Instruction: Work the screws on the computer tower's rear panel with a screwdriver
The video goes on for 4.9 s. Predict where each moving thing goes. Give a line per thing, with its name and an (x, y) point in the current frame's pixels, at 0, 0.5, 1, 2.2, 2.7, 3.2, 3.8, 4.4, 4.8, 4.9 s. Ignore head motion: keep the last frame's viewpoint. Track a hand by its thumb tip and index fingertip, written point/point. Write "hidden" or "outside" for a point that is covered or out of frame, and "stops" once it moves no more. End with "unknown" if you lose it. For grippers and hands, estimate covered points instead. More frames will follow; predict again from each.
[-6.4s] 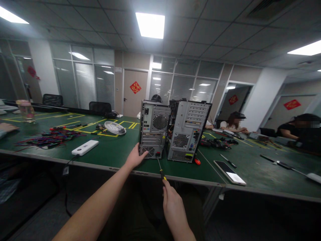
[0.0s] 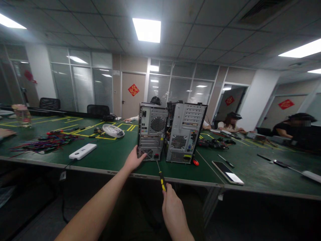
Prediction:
right hand: (166, 192)/(163, 187) (166, 192)/(162, 184) (163, 190)/(163, 189) (163, 187)/(163, 189) (164, 186)/(164, 188) (167, 187)/(164, 179) (165, 187)/(163, 182) stops

